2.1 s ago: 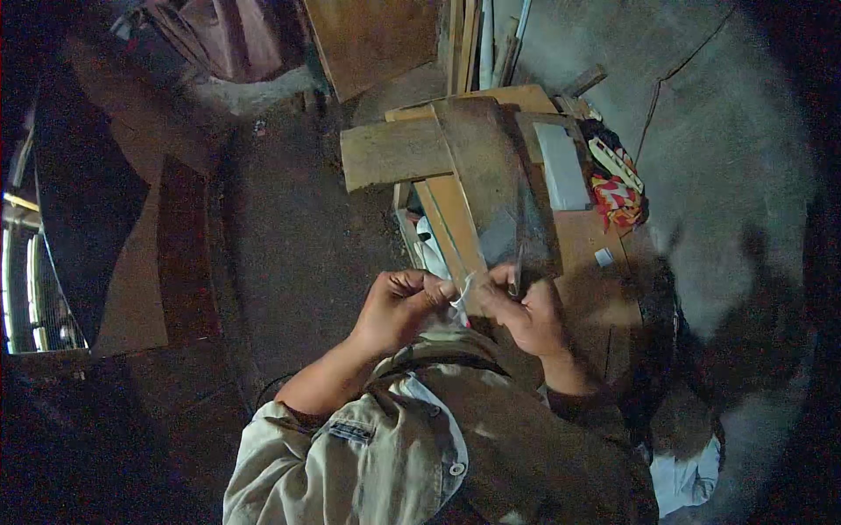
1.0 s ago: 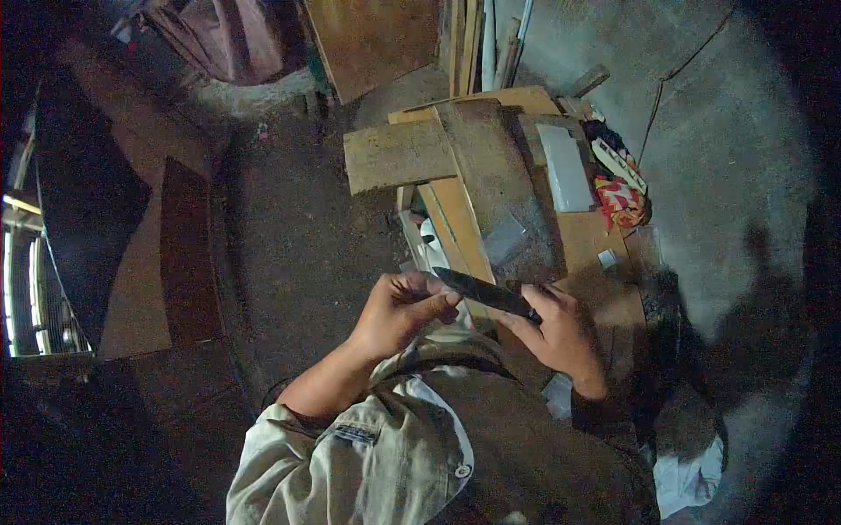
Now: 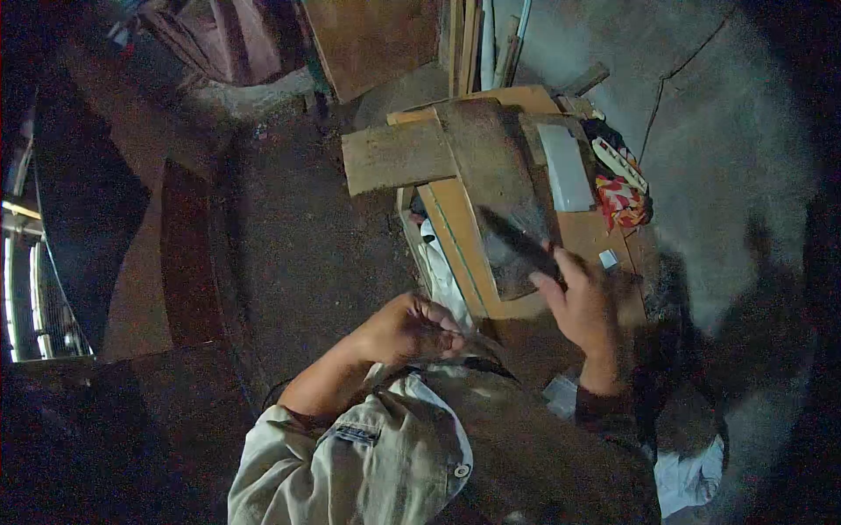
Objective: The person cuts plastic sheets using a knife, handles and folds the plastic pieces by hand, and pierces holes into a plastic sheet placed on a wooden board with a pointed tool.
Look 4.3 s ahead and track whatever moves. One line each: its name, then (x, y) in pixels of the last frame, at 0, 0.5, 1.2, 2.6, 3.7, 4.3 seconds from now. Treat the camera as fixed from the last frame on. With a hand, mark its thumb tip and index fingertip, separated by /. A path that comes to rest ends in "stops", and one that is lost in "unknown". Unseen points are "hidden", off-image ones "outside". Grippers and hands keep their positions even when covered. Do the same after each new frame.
knife with dark handle: (528, 249) (552, 258) (527, 270) (506, 292) (531, 281) (550, 232)
small clear plastic sheet: (460, 345) (477, 318) (462, 327) (415, 268) (477, 336) (517, 243)
left hand: (455, 338)/(458, 341) (452, 294)/(457, 294) (454, 307)/(458, 312) (417, 277)/(423, 282) (477, 314)/(480, 315) (436, 303)/(439, 297)
right hand: (535, 283)/(545, 252) (505, 292)/(507, 291) (488, 299)/(489, 290) (517, 312)/(528, 285) (499, 303)/(499, 298) (529, 240)/(542, 237)

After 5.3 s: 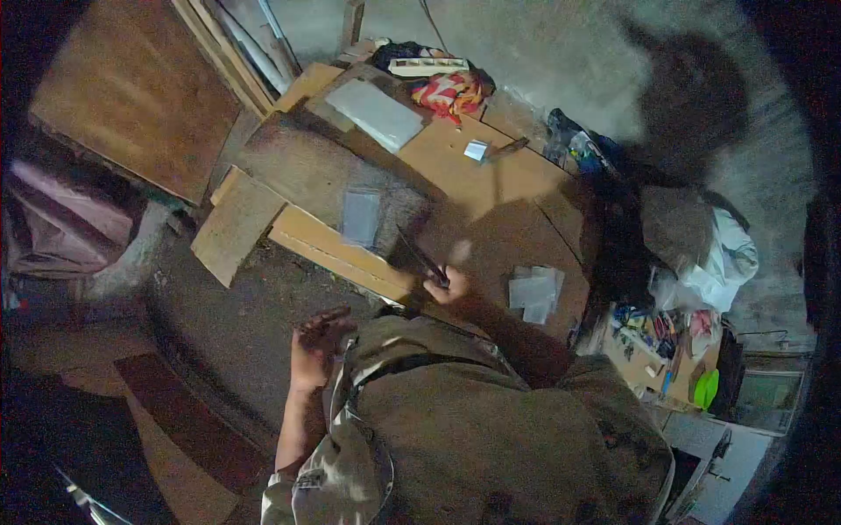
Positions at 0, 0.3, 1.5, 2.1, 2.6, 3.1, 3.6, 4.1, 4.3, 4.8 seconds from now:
knife with dark handle: (426, 260) (510, 210) hidden (574, 199) (554, 192) (486, 233) (503, 240) hidden hidden hidden
left hand: (335, 338)/(333, 313) (383, 315)/(381, 304) (445, 295)/(442, 284) (457, 290)/(444, 282) (433, 303)/(426, 295) (448, 291)/(432, 273) (454, 301)/(457, 284) (422, 306)/(420, 293) (408, 313)/(407, 302) (406, 316)/(408, 304)
right hand: (425, 282)/(429, 275) (509, 224)/(514, 218) (593, 207)/(595, 205) (568, 213)/(577, 205) (555, 208)/(562, 198) (496, 253)/(498, 243) (504, 256)/(499, 253) (578, 259)/(585, 259) (587, 250)/(591, 251) (583, 244)/(590, 244)

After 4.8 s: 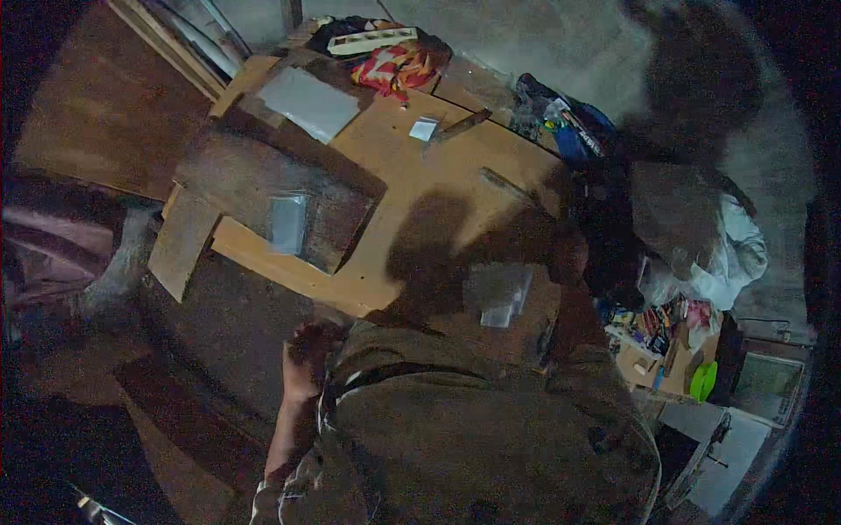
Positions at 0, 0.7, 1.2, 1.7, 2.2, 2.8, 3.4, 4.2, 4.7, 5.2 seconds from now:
knife with dark handle: hidden (521, 209) (484, 180) (417, 215) (393, 248) (374, 267) (422, 205) (419, 200) (358, 267) (354, 260)
small clear plastic sheet: hidden (480, 212) (419, 220) (351, 249) (368, 340) (349, 361) (323, 359) (321, 350) (333, 352) (314, 339)
left hand: (318, 341)/(322, 327) (330, 348)/(322, 326) (324, 352)/(319, 341) (354, 343)/(355, 333) (354, 354)/(357, 346) (331, 373)/(334, 366) (312, 367)/(313, 363) (316, 355)/(315, 348) (319, 357)/(317, 349) (292, 351)/(288, 340)
right hand: (558, 233)/(568, 231) (501, 210)/(493, 212) (449, 214)/(449, 212) (381, 264)/(385, 261) (380, 299)/(365, 282) (371, 338)/(344, 310) (380, 248)/(386, 242) (396, 223)/(397, 218) (339, 330)/(339, 317) (327, 312)/(334, 302)

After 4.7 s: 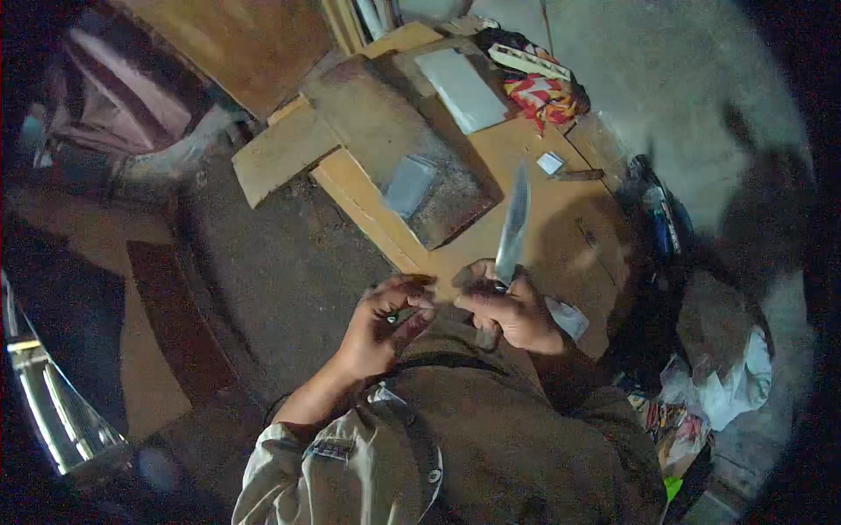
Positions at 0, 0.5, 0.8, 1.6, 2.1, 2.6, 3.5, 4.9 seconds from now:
knife with dark handle: (507, 252) (519, 244) (521, 251) (502, 238) (477, 247) (448, 261) (484, 247) (451, 304)
small clear plastic sheet: (444, 319) (436, 299) (427, 300) (417, 310) (419, 309) (393, 306) (404, 306) (358, 266)
left hand: (426, 318)/(429, 310) (401, 302)/(401, 290) (388, 300)/(386, 278) (379, 312)/(387, 306) (395, 307)/(403, 303) (382, 289)/(386, 285) (363, 303)/(371, 296) (340, 271)/(353, 278)
right hand: (465, 300)/(463, 289) (469, 279)/(473, 272) (467, 281)/(471, 271) (446, 282)/(452, 277) (426, 298)/(432, 283) (404, 325)/(411, 307) (431, 288)/(435, 277) (472, 322)/(473, 288)

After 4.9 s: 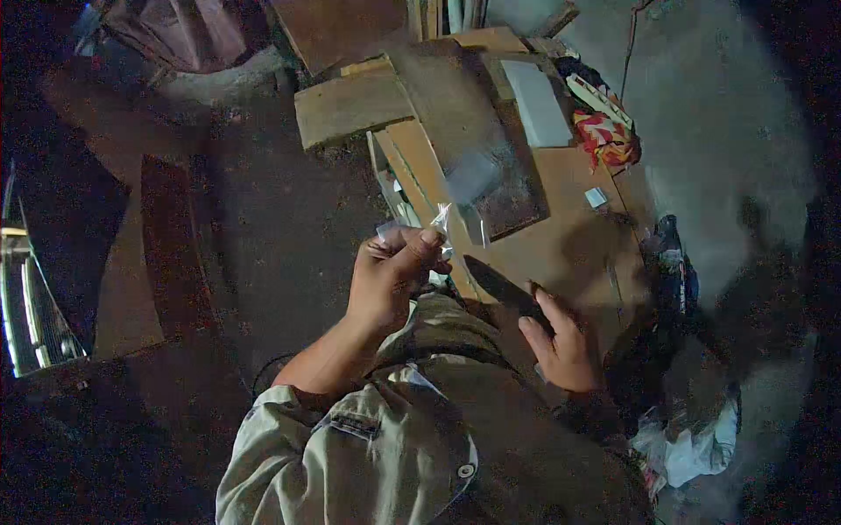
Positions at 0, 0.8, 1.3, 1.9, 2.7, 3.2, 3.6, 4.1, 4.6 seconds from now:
knife with dark handle: (513, 297) (500, 277) (561, 237) (541, 263) (542, 266) (520, 298) (498, 286) (518, 251) (553, 245)
small clear plastic sheet: (447, 234) (475, 291) (459, 337) (486, 296) (467, 296) (444, 274) (479, 307) (470, 331) (468, 315)
left hand: (428, 233)/(436, 244) (463, 283)/(463, 274) (463, 318)/(466, 315) (462, 280)/(466, 277) (463, 268)/(466, 275) (432, 242)/(437, 249) (475, 302)/(476, 300) (463, 317)/(468, 317) (458, 309)/(461, 306)
right hand: (531, 318)/(536, 287) (521, 297)/(530, 262) (569, 264)/(586, 231) (515, 286)/(514, 281) (533, 278)/(532, 272) (534, 318)/(538, 286) (517, 306)/(530, 272) (539, 276)/(558, 244) (550, 259)/(563, 252)

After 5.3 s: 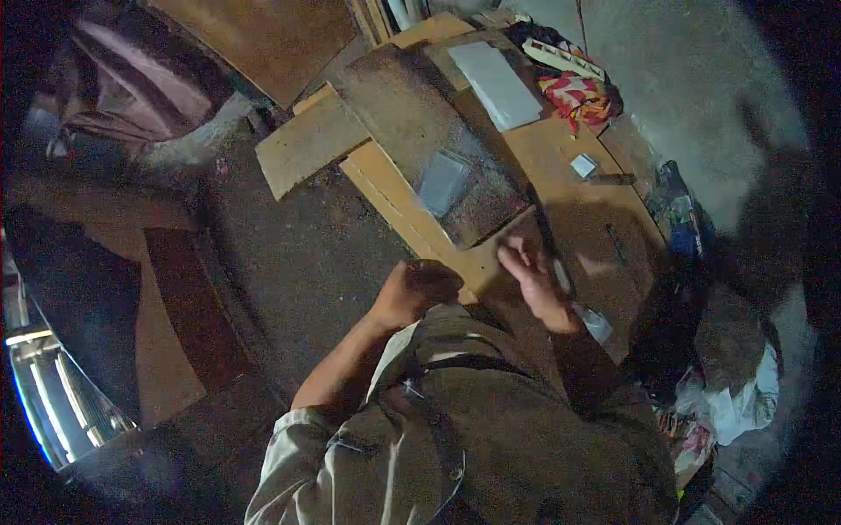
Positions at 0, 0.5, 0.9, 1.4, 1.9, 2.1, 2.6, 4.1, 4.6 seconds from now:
small clear plastic sheet: (457, 291) (451, 228) (445, 182) hidden hidden hidden hidden hidden hidden
stack of bluish clear plastic pieces: (443, 182) (443, 182) (443, 182) (441, 181) (438, 181) (439, 182) (437, 185) (429, 191) (426, 188)
left hand: (451, 301)/(456, 290) (438, 249)/(440, 235) (416, 209)/(404, 198) (422, 206)/(413, 198) (421, 205)/(418, 204) (425, 208)/(421, 202) (421, 215)/(420, 203) (422, 224)/(417, 214) (419, 211)/(419, 203)
right hand: (501, 255)/(503, 245) (460, 217)/(463, 213) (455, 184)/(469, 175) (456, 179)/(470, 153) (449, 179)/(458, 161) (451, 179)/(464, 156) (451, 181)/(462, 157) (452, 198)/(461, 172) (456, 199)/(464, 176)

